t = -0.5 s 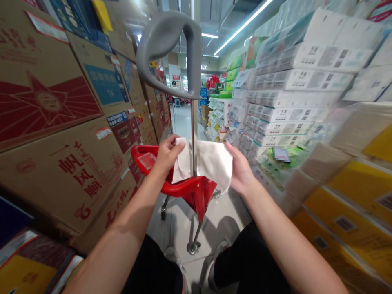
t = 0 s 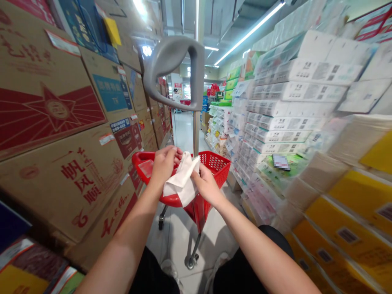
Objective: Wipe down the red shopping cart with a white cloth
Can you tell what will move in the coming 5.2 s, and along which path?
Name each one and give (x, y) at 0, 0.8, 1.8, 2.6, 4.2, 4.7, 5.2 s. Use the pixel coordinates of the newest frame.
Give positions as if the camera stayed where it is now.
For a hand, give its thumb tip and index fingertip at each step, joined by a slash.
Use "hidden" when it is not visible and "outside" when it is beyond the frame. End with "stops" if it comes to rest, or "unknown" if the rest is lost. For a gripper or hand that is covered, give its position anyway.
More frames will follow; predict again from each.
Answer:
white cloth: (183, 178) (181, 175) (188, 142) (203, 182) (226, 189) (188, 199) (236, 193)
left hand: (176, 150)/(180, 156) (167, 179)/(168, 189) (168, 179)/(170, 188) (165, 176)/(167, 185) (177, 185)/(159, 195) (176, 182)/(162, 188) unknown
right hand: (189, 171)/(186, 167) (186, 164)/(183, 163) (193, 136)/(188, 134) (204, 180)/(201, 182) (224, 179)/(225, 185) (192, 184)/(191, 189) (238, 181)/(237, 187)

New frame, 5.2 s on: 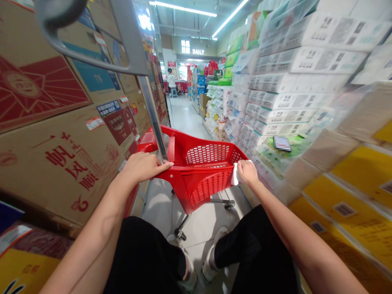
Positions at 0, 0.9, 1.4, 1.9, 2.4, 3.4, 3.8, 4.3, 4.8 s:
white cloth: (236, 174) (227, 171) (219, 176) (187, 175) (234, 175) (229, 171) (206, 173) (206, 173) (229, 177)
right hand: (237, 163)/(237, 168) (228, 162)/(230, 166) (216, 169)/(218, 169) (186, 167)/(189, 165) (234, 162)/(236, 169) (230, 161)/(231, 166) (208, 161)/(207, 166) (209, 162)/(210, 167) (231, 164)/(231, 169)

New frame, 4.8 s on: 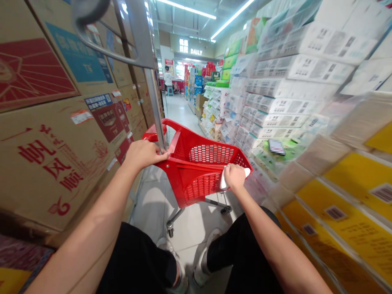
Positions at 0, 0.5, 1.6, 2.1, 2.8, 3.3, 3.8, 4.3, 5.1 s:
red shopping cart: (199, 163) (198, 163) (197, 161) (195, 160) (187, 163) (193, 162) (194, 160) (195, 161) (189, 164)
white cloth: (225, 179) (181, 176) (203, 172) (223, 176) (206, 177) (187, 174) (206, 172) (198, 175) (220, 177)
left hand: (169, 154)/(158, 155) (170, 155)/(157, 157) (169, 153)/(157, 155) (161, 153)/(150, 154) (150, 154)/(137, 155) (165, 155)/(151, 156) (164, 154)/(151, 154) (164, 155)/(150, 156) (153, 156)/(140, 156)
right hand: (228, 166)/(227, 171) (185, 161)/(187, 166) (206, 161)/(209, 167) (224, 163)/(225, 170) (209, 167)/(211, 171) (191, 160)/(191, 165) (209, 162)/(211, 167) (200, 162)/(200, 168) (225, 167)/(226, 172)

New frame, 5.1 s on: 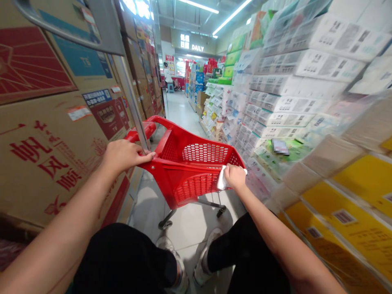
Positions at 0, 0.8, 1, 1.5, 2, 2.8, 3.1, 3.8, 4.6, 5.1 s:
red shopping cart: (191, 163) (197, 163) (197, 163) (203, 162) (198, 163) (200, 161) (200, 161) (201, 160) (201, 162) (196, 163)
white cloth: (223, 177) (216, 177) (230, 178) (173, 174) (230, 178) (197, 174) (231, 175) (193, 173) (179, 173) (225, 179)
left hand: (154, 155)/(140, 155) (163, 156)/(152, 156) (164, 155)/(152, 156) (169, 154)/(154, 154) (162, 154)/(149, 155) (168, 154)/(155, 154) (170, 153)/(156, 153) (171, 153)/(156, 154) (172, 152)/(157, 154) (160, 154)/(148, 154)
right hand: (228, 167)/(229, 172) (219, 166)/(220, 171) (236, 167)/(235, 172) (176, 159)/(177, 163) (233, 169)/(233, 174) (201, 164)/(203, 168) (235, 165)/(234, 169) (197, 161)/(198, 166) (185, 157)/(186, 162) (229, 169)/(230, 174)

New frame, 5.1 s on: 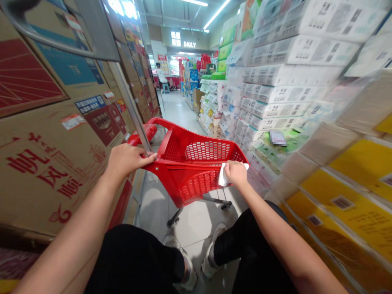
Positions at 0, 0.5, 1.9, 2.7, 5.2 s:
red shopping cart: (193, 161) (195, 161) (180, 162) (178, 165) (184, 158)
white cloth: (224, 175) (172, 175) (187, 179) (211, 185) (174, 202)
left hand: (155, 155)/(144, 156) (157, 155)/(143, 157) (181, 162)/(176, 168) (173, 162)/(169, 168) (173, 167)/(167, 156)
right hand: (227, 165)/(228, 169) (177, 162)/(179, 166) (187, 167)/(189, 170) (212, 171)/(214, 176) (171, 201)/(179, 196)

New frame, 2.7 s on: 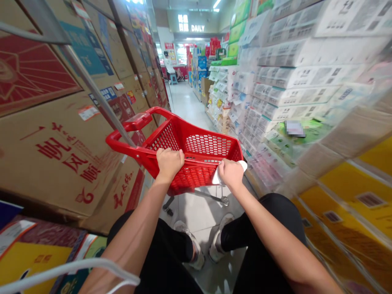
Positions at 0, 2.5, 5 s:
red shopping cart: (187, 155) (192, 148) (195, 148)
white cloth: (219, 176) (183, 190) (183, 186)
left hand: (181, 152)/(177, 158) (182, 157)/(176, 146) (182, 157)/(176, 145)
right hand: (221, 162)/(222, 167) (181, 189)/(188, 184) (180, 188)/(190, 185)

